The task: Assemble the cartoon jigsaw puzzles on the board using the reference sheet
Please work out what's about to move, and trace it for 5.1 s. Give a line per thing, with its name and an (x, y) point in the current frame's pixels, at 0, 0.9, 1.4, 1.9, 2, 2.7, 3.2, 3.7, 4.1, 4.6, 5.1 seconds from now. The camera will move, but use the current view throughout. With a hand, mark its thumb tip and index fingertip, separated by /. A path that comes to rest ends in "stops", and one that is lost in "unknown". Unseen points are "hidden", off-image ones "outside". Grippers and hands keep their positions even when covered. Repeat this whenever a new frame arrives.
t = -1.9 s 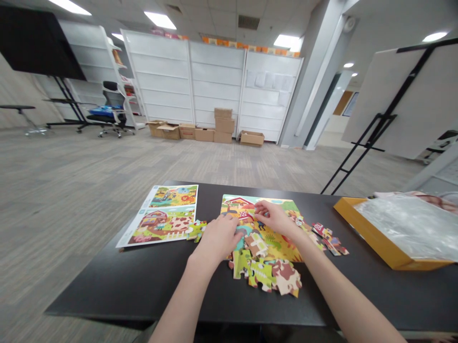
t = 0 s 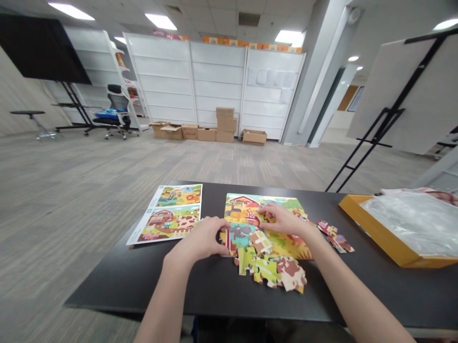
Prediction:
puzzle piece with red and white stripe: (228, 239) (230, 223) (233, 217) (239, 213) (240, 212) (241, 212) hidden hidden hidden hidden hidden
left hand: (226, 251)/(229, 229) (223, 220)/(230, 215) (229, 221)/(227, 216) (238, 214)/(235, 213) (239, 214)/(237, 212) (242, 211)/(240, 211) (242, 210)/(244, 208) (240, 208)/(244, 205) (236, 215)/(241, 214) (238, 223)/(240, 222) (239, 225)/(240, 223)
right hand: (259, 225)/(257, 216) (264, 229)/(260, 220) (263, 229)/(260, 220) (256, 212)/(254, 203) (255, 213)/(252, 203) (254, 214)/(252, 204) (254, 214)/(251, 204) (258, 208)/(254, 201) (262, 223)/(261, 220) (261, 228)/(262, 221) (258, 226)/(258, 217)

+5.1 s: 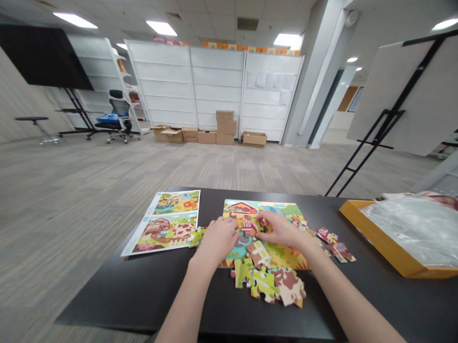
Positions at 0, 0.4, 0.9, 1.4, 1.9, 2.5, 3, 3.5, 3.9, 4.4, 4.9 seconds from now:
red barn piece with window and curved roof edge: (248, 226) (243, 224) (241, 225) (252, 218) (255, 213) stops
right hand: (256, 235)/(256, 225) (252, 233)/(247, 219) (251, 234)/(248, 222) (262, 227)/(260, 218) (266, 220)/(264, 212) (264, 219)/(259, 214) (264, 220)/(259, 215) (264, 219)/(260, 215) (257, 218)/(252, 213) stops

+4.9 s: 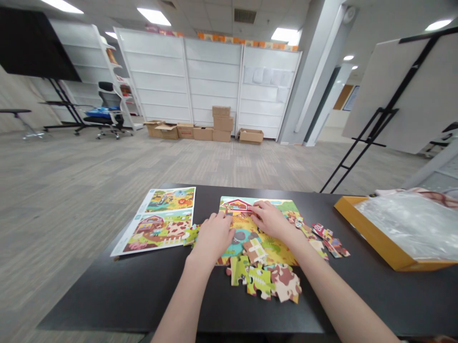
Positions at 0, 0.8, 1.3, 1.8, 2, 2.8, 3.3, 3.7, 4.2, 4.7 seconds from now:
red barn piece with round window: (318, 229) (315, 228) (315, 230) (310, 203) (271, 209) (235, 212) (228, 209) stops
left hand: (232, 228)/(230, 225) (232, 228)/(231, 225) (231, 230)/(229, 228) (230, 229)/(230, 227) (232, 228)/(231, 223) (233, 224)/(240, 215) (223, 215)/(227, 211) (223, 215)/(228, 212) (233, 220)/(235, 211) (235, 220)/(233, 209)
right hand: (252, 215)/(246, 211) (318, 234)/(314, 221) (318, 238)/(316, 227) (304, 198)/(308, 201) (273, 204)/(274, 205) (254, 208)/(253, 209) (252, 215)/(248, 211) stops

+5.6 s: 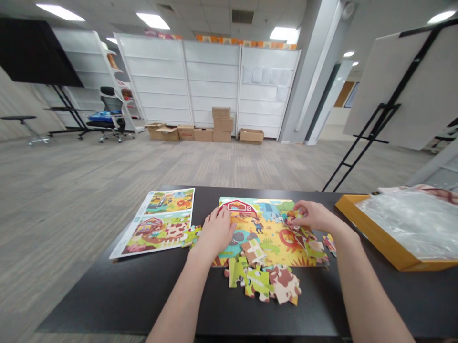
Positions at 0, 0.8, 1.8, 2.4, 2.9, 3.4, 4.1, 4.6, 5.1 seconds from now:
puzzle piece with teal overalls: (292, 218) (292, 215) (263, 223) (267, 229) (268, 233) (266, 240) stops
puzzle piece with farmer's head: hidden hidden hidden hidden hidden (300, 225) (292, 229) (268, 220) (263, 221)
left hand: (233, 223)/(231, 214) (233, 224)/(230, 214) (233, 224)/(230, 213) (233, 225)/(230, 214) (241, 230)/(240, 225) (259, 254)/(255, 240) (270, 246)/(264, 237) (268, 253)/(270, 242) (275, 253)/(265, 240)
right hand: (291, 221)/(294, 213) (289, 222)/(287, 211) (271, 222)/(280, 224) (280, 241)/(276, 226) (279, 242)/(276, 231) (290, 239)/(291, 228) (288, 236)/(291, 231) (269, 218)/(264, 217) (269, 219)/(267, 216)

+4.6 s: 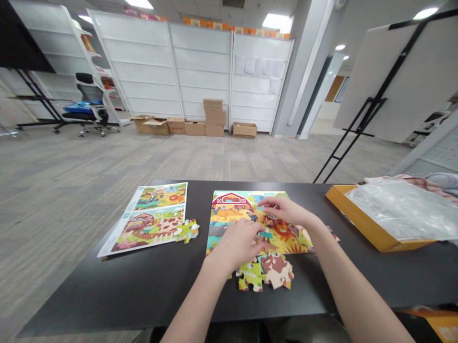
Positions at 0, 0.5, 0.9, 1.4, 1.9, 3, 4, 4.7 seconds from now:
puzzle piece with teal overalls: (265, 234) (261, 232) (260, 231) (258, 230) (251, 226) stops
puzzle piece with farmer's head: (263, 212) (258, 213) (256, 216) (254, 215) (247, 213) stops
left hand: (263, 243)/(264, 233) (269, 243)/(260, 231) (270, 241)/(257, 229) (268, 238)/(255, 235) (258, 232)/(244, 230) (253, 232)/(245, 231) (255, 236)/(248, 234) (254, 236)/(249, 234)
right hand: (263, 209)/(259, 209) (264, 210)/(262, 208) (260, 218)/(262, 215) (259, 218)/(258, 214) (254, 217)/(253, 211) (256, 217)/(251, 214) (253, 216)/(249, 212) (256, 218)/(244, 211)

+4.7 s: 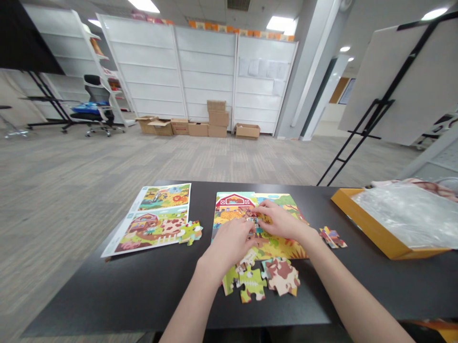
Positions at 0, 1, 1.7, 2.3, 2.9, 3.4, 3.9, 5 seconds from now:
red and purple barn door piece: (337, 239) (337, 239) (337, 239) (337, 239) (342, 240) (283, 228) (243, 221) (235, 222)
left hand: (259, 239)/(253, 237) (256, 235)/(253, 231) (253, 234)/(253, 227) (254, 234)/(253, 229) (251, 231)/(256, 227) (256, 228)/(259, 222) (235, 222)/(235, 214) (226, 227)/(229, 213)
right hand: (260, 221)/(248, 213) (265, 217)/(263, 221) (264, 223)/(261, 226) (299, 203)/(298, 205) (334, 245)/(334, 229) (291, 216)/(289, 213) (248, 221)/(250, 220) (263, 219)/(261, 220)

